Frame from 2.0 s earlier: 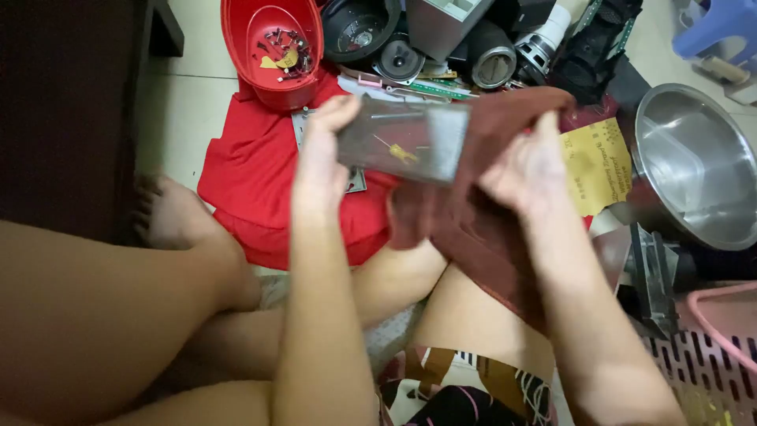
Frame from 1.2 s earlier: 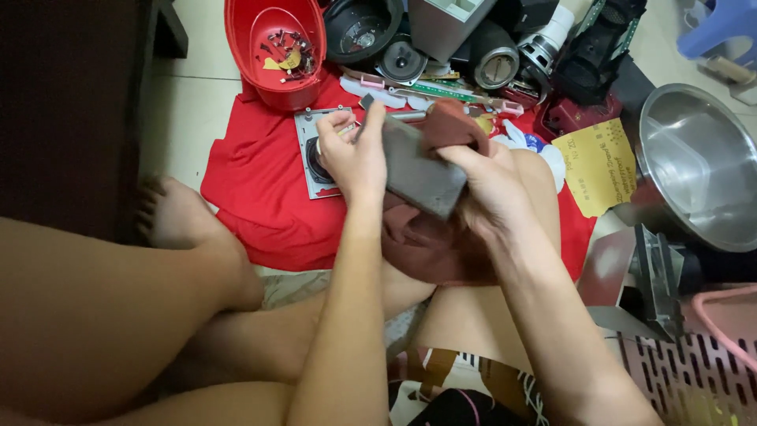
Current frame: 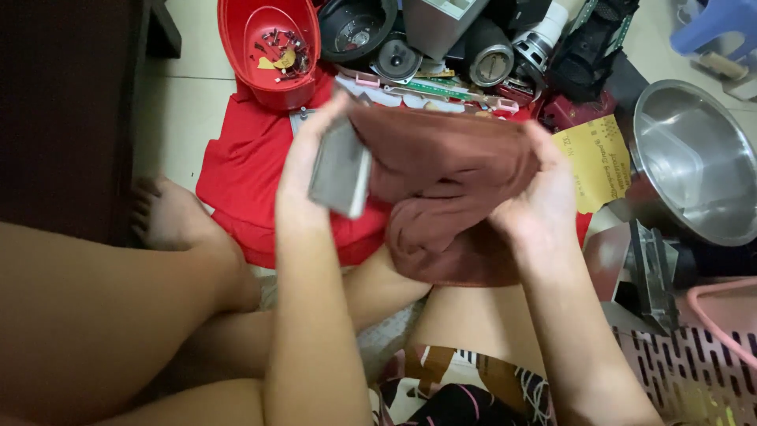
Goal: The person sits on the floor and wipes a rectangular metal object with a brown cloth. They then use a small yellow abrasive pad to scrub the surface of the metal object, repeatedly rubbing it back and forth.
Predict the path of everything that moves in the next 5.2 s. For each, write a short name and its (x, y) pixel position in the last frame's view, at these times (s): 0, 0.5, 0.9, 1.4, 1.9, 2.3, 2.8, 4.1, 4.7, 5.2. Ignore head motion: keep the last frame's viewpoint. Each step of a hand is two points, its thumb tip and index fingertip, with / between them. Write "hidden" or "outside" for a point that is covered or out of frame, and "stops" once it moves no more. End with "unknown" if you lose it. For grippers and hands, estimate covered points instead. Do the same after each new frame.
rectangular metal mesh grille: (341, 166) (382, 153) (382, 159) (381, 160) (379, 158) (397, 161) (407, 166) (371, 143) (430, 145) (405, 145)
brown cloth: (447, 183) (472, 172) (426, 155) (413, 144) (415, 137) (422, 142) (419, 150) (442, 177) (443, 197) (429, 179)
left hand: (336, 103)/(357, 107) (371, 77)/(401, 87) (383, 64)/(409, 75) (370, 77)/(394, 83) (366, 74)/(394, 85) (384, 72)/(407, 93) (393, 78)/(413, 98) (327, 67)/(355, 76) (383, 92)/(408, 108) (440, 101)/(382, 114)
right hand: (528, 126)/(506, 119) (456, 170)/(455, 148) (408, 122)/(384, 129) (401, 135)/(387, 127) (399, 127)/(382, 111) (415, 108)/(392, 100) (423, 112)/(396, 108) (527, 128)/(507, 136) (467, 156)/(455, 128) (405, 177)/(415, 113)

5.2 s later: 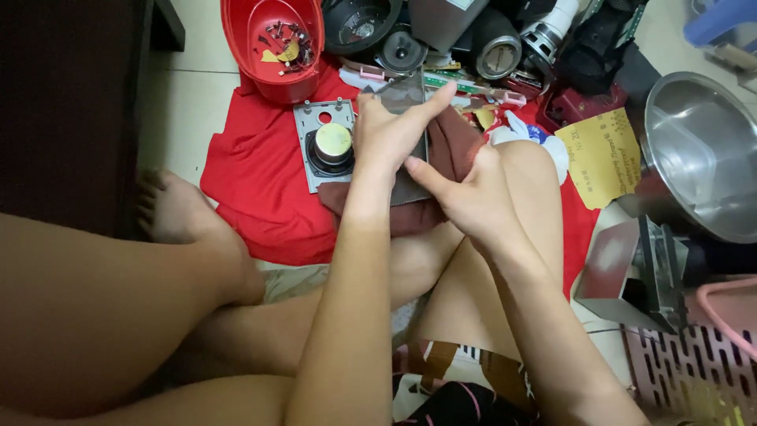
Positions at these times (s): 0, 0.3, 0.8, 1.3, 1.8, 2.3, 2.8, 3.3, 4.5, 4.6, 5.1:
rectangular metal mesh grille: (412, 137) (412, 139) (411, 142) (415, 142) (417, 146) (433, 155) (448, 163) (438, 167) (444, 140) (432, 116) (435, 134)
brown cloth: (435, 172) (435, 179) (432, 185) (433, 192) (468, 197) (492, 204) (462, 229) (470, 224) (490, 199) (489, 197) (455, 243)
left hand: (448, 91)/(389, 106) (439, 95)/(420, 113) (443, 84)/(408, 104) (447, 85)/(427, 112) (444, 80)/(416, 103) (422, 82)/(442, 113) (476, 87)/(469, 115) (465, 116)/(426, 145) (431, 111)/(438, 143) (415, 71)/(453, 133) (455, 110)/(414, 150)
right hand: (411, 169)/(421, 104) (422, 167)/(424, 124) (416, 180)/(420, 124) (420, 178)/(421, 130) (481, 144)/(474, 140) (436, 191)/(427, 159) (479, 107)/(471, 103) (496, 106)/(480, 115) (561, 111)/(526, 127) (552, 108)/(511, 117) (474, 122)/(437, 112)

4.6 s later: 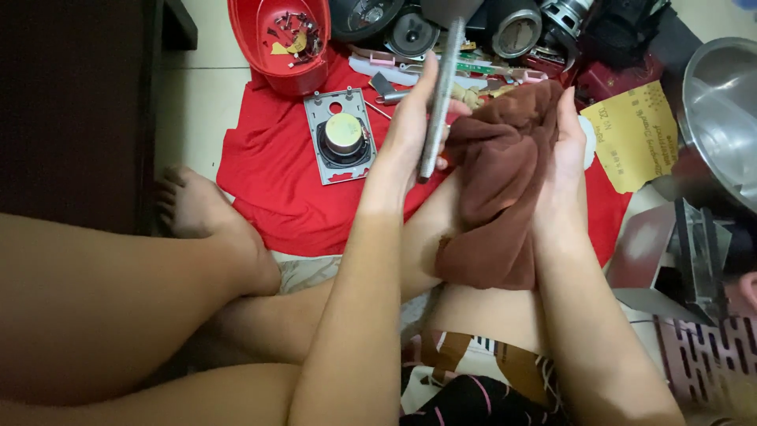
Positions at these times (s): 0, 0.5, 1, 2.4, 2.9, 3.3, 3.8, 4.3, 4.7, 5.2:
rectangular metal mesh grille: (441, 101) (447, 120) (417, 128) (456, 93) (436, 101) (455, 98) (415, 142) (410, 136) (401, 173) (403, 163)
brown cloth: (503, 183) (467, 232) (466, 222) (465, 214) (453, 220) (472, 203) (445, 212) (452, 193) (448, 183) (436, 180)
left hand: (421, 52)/(465, 117) (466, 93)/(425, 137) (408, 75)/(419, 108) (469, 78)/(471, 124) (438, 75)/(452, 125) (460, 75)/(473, 113) (419, 78)/(431, 136) (416, 76)/(427, 122) (408, 79)/(415, 128) (411, 81)/(410, 136)
right hand: (571, 86)/(526, 97) (486, 105)/(447, 96) (486, 116)/(475, 139) (477, 118)/(475, 112) (453, 146)/(437, 144) (508, 95)/(493, 80) (450, 120)/(441, 117) (471, 98)/(462, 97) (436, 135)/(420, 132) (426, 206)/(449, 226)

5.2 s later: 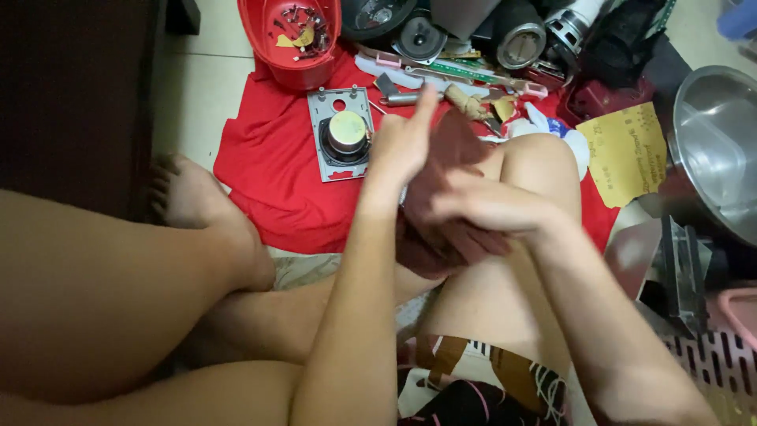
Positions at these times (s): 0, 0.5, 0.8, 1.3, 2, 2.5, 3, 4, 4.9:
rectangular metal mesh grille: (415, 170) (418, 159) (419, 153) (418, 162) (404, 191) (444, 173) (462, 190) (452, 118) (485, 128)
brown cloth: (450, 189) (453, 191) (503, 160) (497, 146) (469, 192) (520, 205) (479, 225) (540, 245) (567, 268)
left hand: (429, 89)/(421, 143) (428, 85)/(424, 143) (424, 73)/(435, 132) (433, 79)/(438, 132) (431, 98)/(400, 135) (499, 81)/(444, 124) (538, 103)/(479, 149) (435, 1)/(447, 62) (484, 77)/(447, 80)
right hand: (438, 214)/(461, 235) (442, 201)/(456, 218) (610, 70)/(597, 57) (565, 68)/(562, 55) (476, 153)/(488, 168) (523, 144)/(512, 130) (482, 157)/(468, 144) (639, 198)/(627, 172) (594, 153)/(558, 156)

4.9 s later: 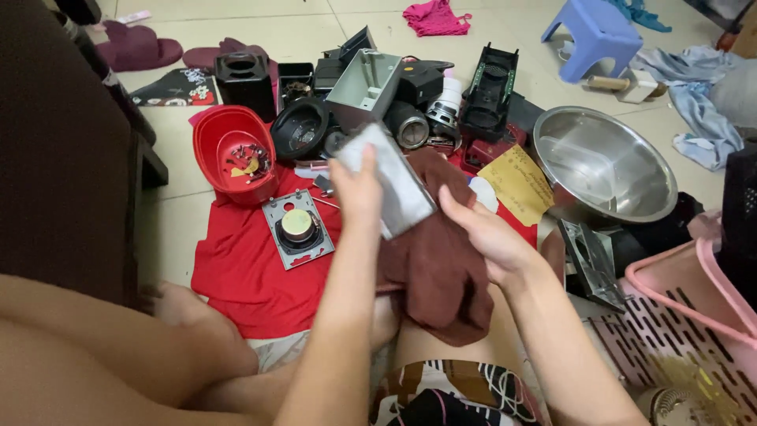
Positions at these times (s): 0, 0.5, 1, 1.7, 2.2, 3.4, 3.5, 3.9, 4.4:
rectangular metal mesh grille: (386, 181) (298, 181) (273, 190) (323, 203) (342, 226) (353, 217) (353, 216) (350, 205) (352, 214)
brown cloth: (440, 254) (478, 305) (425, 303) stops
small yellow and dark gray abrasive pad: (416, 168) (416, 168) (416, 168) (398, 164) (402, 159) (342, 186) (343, 184) (336, 203) (349, 181)
left hand: (370, 150)/(351, 157) (268, 170)/(256, 171) (260, 175)/(230, 186) (306, 186)/(297, 182) (329, 203)/(326, 200) (332, 185)/(347, 192) (334, 182)/(350, 190) (327, 180)/(351, 193) (333, 181)/(353, 195)
right hand: (431, 178)/(431, 186) (515, 219)/(504, 224) (438, 169)/(438, 163) (398, 177)/(416, 159) (409, 157)/(407, 156) (350, 200)/(345, 199) (350, 199)/(347, 198) (348, 215)/(340, 213) (355, 204)/(349, 204)

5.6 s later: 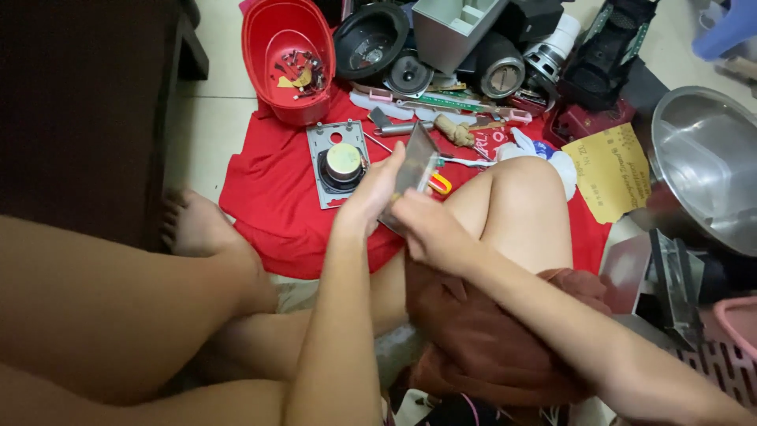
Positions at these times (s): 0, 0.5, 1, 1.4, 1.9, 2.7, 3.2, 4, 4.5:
rectangular metal mesh grille: (410, 175) (414, 177) (391, 170) (418, 154) (404, 152) (369, 139) (406, 154) (428, 169) (414, 166)
small yellow and dark gray abrasive pad: (396, 200) (438, 139) (474, 142) (464, 135) (587, 125) (587, 156) (525, 131) (436, 174) (418, 214)
left hand: (408, 141)/(422, 162) (408, 140)/(429, 167) (386, 143)/(390, 164) (436, 147)/(437, 139) (417, 150)/(423, 142) (399, 136)/(322, 116) (412, 126)/(411, 151) (421, 123)/(422, 137) (398, 127)/(419, 155)
right hand: (410, 218)/(400, 212) (449, 149)/(442, 145) (488, 139)/(487, 136) (476, 134)/(476, 135) (602, 132)/(593, 126) (606, 138)/(610, 138) (547, 128)/(529, 138) (431, 183)/(432, 174) (421, 209)/(411, 203)

